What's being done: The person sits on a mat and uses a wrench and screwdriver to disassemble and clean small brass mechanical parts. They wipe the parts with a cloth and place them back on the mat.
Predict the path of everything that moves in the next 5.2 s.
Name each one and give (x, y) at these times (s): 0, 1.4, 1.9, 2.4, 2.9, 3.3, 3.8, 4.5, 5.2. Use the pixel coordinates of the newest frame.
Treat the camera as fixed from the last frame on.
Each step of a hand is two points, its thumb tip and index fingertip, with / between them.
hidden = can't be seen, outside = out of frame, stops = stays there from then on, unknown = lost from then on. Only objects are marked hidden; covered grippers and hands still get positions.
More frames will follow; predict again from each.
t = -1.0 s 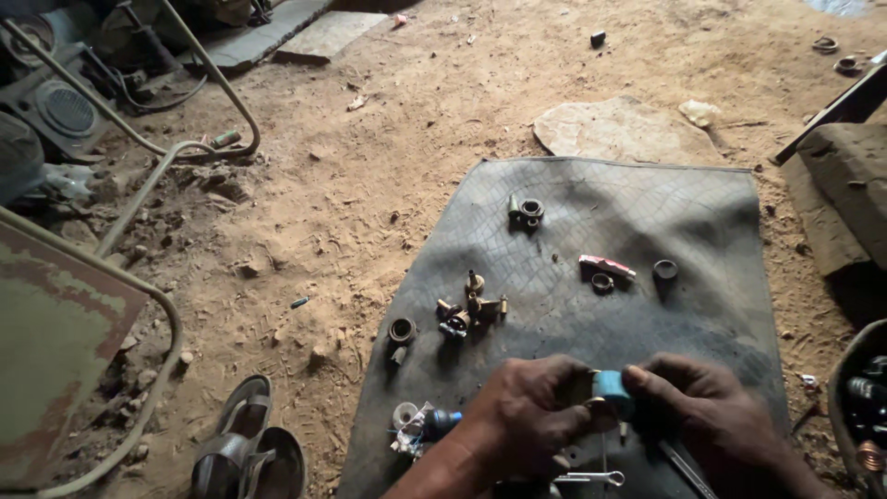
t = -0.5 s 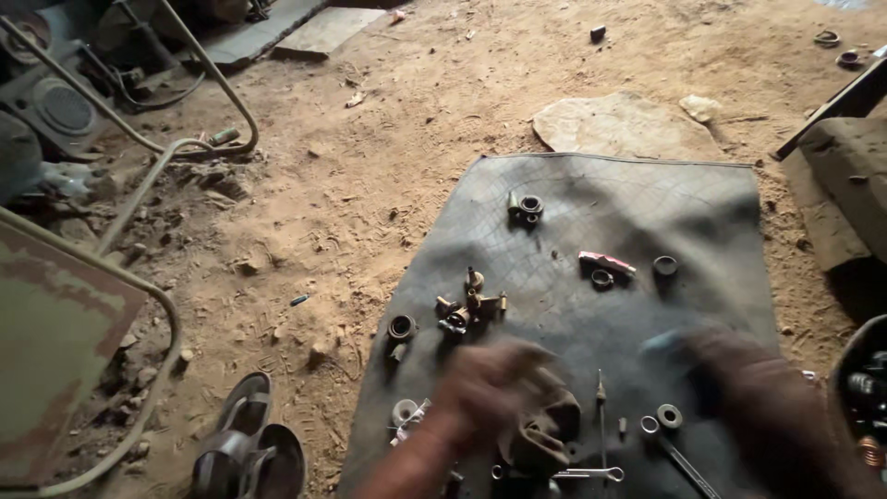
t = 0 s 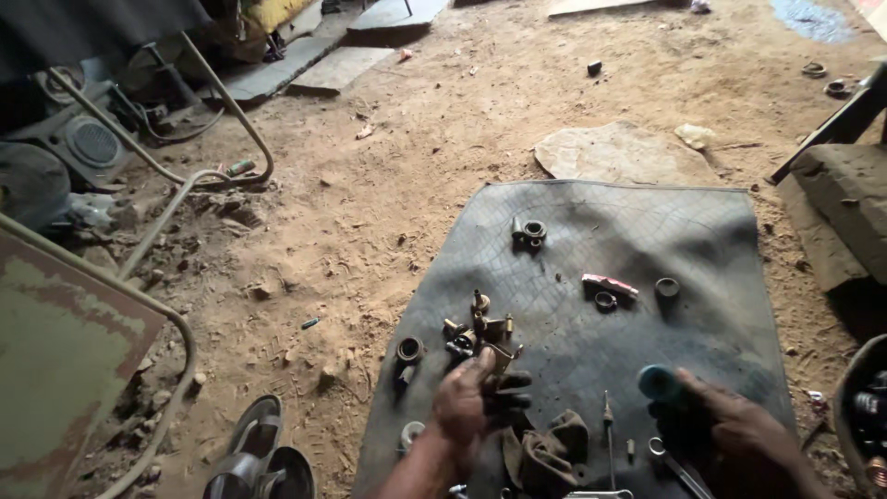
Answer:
blue cylindrical solenoid coil: (660, 385) (537, 380) (526, 380) (543, 373) (589, 390) (550, 377) (575, 417) (559, 405) (546, 394)
dirty brown cloth rag: (546, 452) (546, 452) (553, 450) (599, 363) (594, 414) (646, 341) (589, 393) (558, 408) (604, 419)
left hand: (487, 349)/(511, 360) (520, 362)/(539, 377) (506, 356)/(538, 380) (513, 358)/(550, 383) (570, 378)/(585, 384) (570, 396)/(559, 369) (581, 424)/(567, 403) (562, 412)/(546, 394) (559, 414)/(553, 378)
right hand: (686, 388)/(661, 383) (721, 397)/(715, 388) (567, 436)/(564, 401) (599, 376)/(599, 350) (600, 378)/(596, 374) (638, 355)/(626, 332) (595, 381)/(592, 371) (587, 390)/(561, 369) (601, 404)/(588, 389)

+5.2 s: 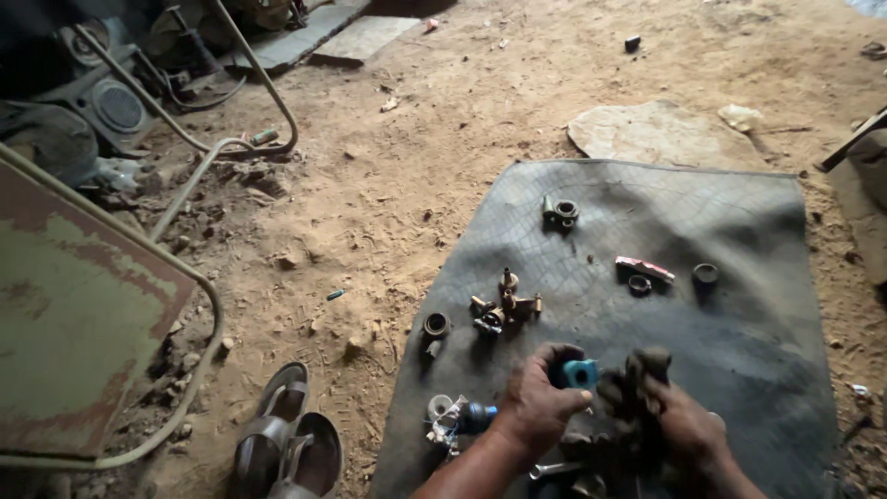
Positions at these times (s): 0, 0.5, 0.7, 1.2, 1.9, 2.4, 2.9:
blue cylindrical solenoid coil: (578, 374) (581, 398) (548, 358) (563, 367) (584, 381) (569, 380) (584, 394)
dirty brown cloth rag: (635, 402) (613, 401) (636, 408) (596, 400) (648, 416) (605, 402) (612, 474)
left hand: (591, 394)/(585, 359) (586, 410)/(580, 377) (548, 355)/(549, 360) (572, 368)/(579, 387) (573, 376)/(584, 380) (556, 360)/(569, 367) (574, 379)/(574, 383)
right hand: (629, 387)/(615, 373) (627, 382)/(617, 359) (658, 364)/(634, 369) (605, 393)/(594, 366) (668, 360)/(647, 361) (605, 379)/(591, 372) (573, 403)/(568, 376)

